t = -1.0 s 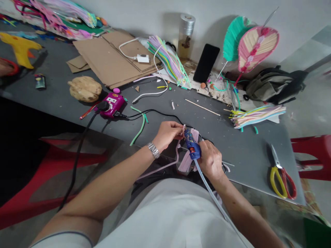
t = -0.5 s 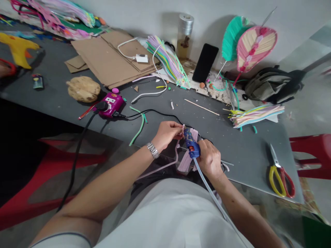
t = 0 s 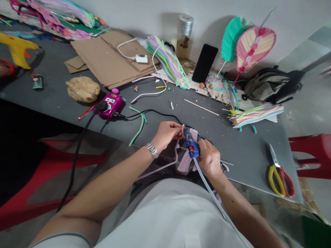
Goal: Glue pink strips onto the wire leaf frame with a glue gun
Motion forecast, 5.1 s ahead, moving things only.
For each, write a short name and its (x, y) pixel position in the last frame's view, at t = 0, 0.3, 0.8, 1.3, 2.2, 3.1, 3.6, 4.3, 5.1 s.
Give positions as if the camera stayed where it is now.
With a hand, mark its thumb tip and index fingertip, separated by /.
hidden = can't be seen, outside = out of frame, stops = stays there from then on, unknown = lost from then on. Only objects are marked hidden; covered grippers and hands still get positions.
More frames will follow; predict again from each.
blue hot glue gun: (191, 145) (191, 145) (252, 142) (241, 143) (235, 143) stops
wire leaf frame with pink strips: (185, 157) (186, 157) (192, 151) (194, 151) (189, 153) (190, 154) (189, 155) (189, 162) (191, 166)
left hand: (183, 131)/(183, 130) (184, 131)/(183, 130) (186, 130)/(182, 129) (186, 129)/(182, 128) (186, 131)/(187, 130) (192, 136)/(189, 136) (191, 137)/(188, 138) (192, 143)/(190, 143) (195, 146)/(195, 144)
right hand: (198, 149)/(196, 151) (196, 149)/(196, 151) (241, 147)/(242, 148) (240, 149)/(242, 149) (196, 136)/(196, 138) (198, 136)/(199, 139) (196, 138)/(197, 139) (196, 141)/(193, 139) (198, 142)/(195, 143)

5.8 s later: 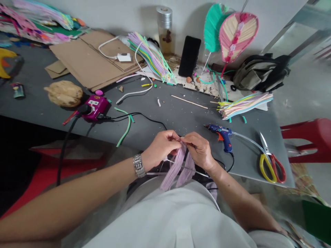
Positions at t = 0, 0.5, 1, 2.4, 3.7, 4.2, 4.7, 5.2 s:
left hand: (181, 146)/(180, 144) (184, 148)/(181, 150) (184, 151)/(181, 153) (183, 150)/(179, 151) (182, 153)/(180, 153) (183, 155)/(181, 155) (185, 148)/(183, 149) (183, 147)/(183, 151)
right hand: (186, 142)/(180, 144) (185, 146)/(185, 146) (186, 149)/(186, 150) (195, 137)/(196, 131) (188, 149)/(186, 150) stops

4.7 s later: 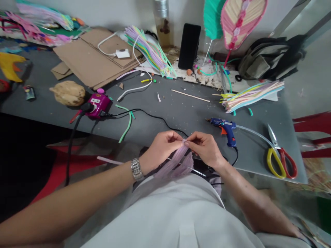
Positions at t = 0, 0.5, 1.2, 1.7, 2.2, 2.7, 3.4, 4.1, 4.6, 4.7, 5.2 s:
wire leaf frame with pink strips: (177, 164) (179, 163) (189, 142) (181, 147) (200, 144) (191, 148) (178, 135) (175, 136) stops
left hand: (185, 143)/(183, 144) (183, 142)/(183, 146) (139, 151)/(143, 155) (182, 133)/(183, 128) (190, 123)/(185, 122) (189, 130)/(186, 124) (165, 121)/(164, 120) (164, 120)/(163, 119) (164, 121)/(162, 120) (164, 121)/(163, 121) (180, 131)/(179, 134)
right hand: (184, 143)/(187, 145) (186, 144)/(187, 147) (213, 125)/(214, 129) (209, 129)/(211, 131) (189, 115)/(186, 120) (178, 125)/(185, 129) (277, 111)/(271, 128) (191, 128)/(194, 134) (187, 130)/(183, 133) (189, 131)/(183, 134) (190, 133)/(183, 136)

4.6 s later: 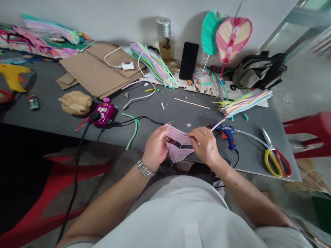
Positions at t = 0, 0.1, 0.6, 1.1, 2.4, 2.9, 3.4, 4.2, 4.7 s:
wire leaf frame with pink strips: (179, 142) (179, 142) (181, 141) (179, 141) (171, 145) (169, 143) (169, 142) (184, 139) (193, 140)
left hand: (172, 127)/(169, 126) (172, 127)/(170, 127) (187, 136)/(184, 139) (183, 136)/(181, 137) (179, 141)/(173, 146) (178, 139)/(176, 140) (176, 139)/(174, 140) (186, 133)/(182, 134) (190, 133)/(176, 121)
right hand: (192, 135)/(188, 138) (193, 136)/(188, 139) (195, 138)/(188, 141) (192, 138)/(185, 140) (181, 143)/(181, 148) (183, 142)/(180, 145) (184, 142)/(180, 141) (194, 138)/(193, 136) (199, 144)/(197, 145)

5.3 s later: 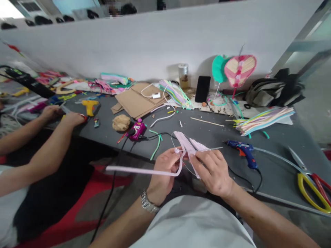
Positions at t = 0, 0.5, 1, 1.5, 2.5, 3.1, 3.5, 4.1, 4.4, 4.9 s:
blue hot glue gun: (245, 151) (245, 151) (245, 151) (245, 151) (245, 151) (244, 149) (252, 147) (270, 144) (232, 161) (203, 172)
wire leaf frame with pink strips: (188, 148) (186, 157) (186, 159) (188, 158) (189, 155) (191, 158) stops
left hand: (184, 151)/(185, 151) (187, 165)/(183, 165) (185, 167)/(182, 167) (188, 175)/(188, 173) (179, 162)/(183, 161) (180, 161)/(184, 160) (181, 160)/(183, 161) stops
right hand: (197, 166)/(189, 159) (190, 173)/(183, 168) (193, 174)/(182, 169) (191, 173)/(185, 167) (189, 175)/(185, 168) (239, 154)/(248, 155) unknown

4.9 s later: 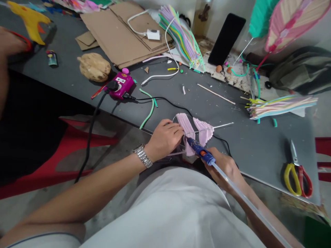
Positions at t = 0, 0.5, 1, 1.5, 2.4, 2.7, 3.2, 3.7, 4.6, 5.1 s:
blue hot glue gun: (202, 152) (195, 151) (194, 151) (193, 153) (192, 152) (206, 153) (267, 149) (266, 151) (264, 154) (264, 154)
right hand: (206, 160)/(205, 160) (203, 156)/(203, 159) (202, 155)/(203, 160) (203, 157)/(203, 162) (204, 158)/(203, 163) (209, 160)/(207, 156) (252, 154)/(255, 156) unknown

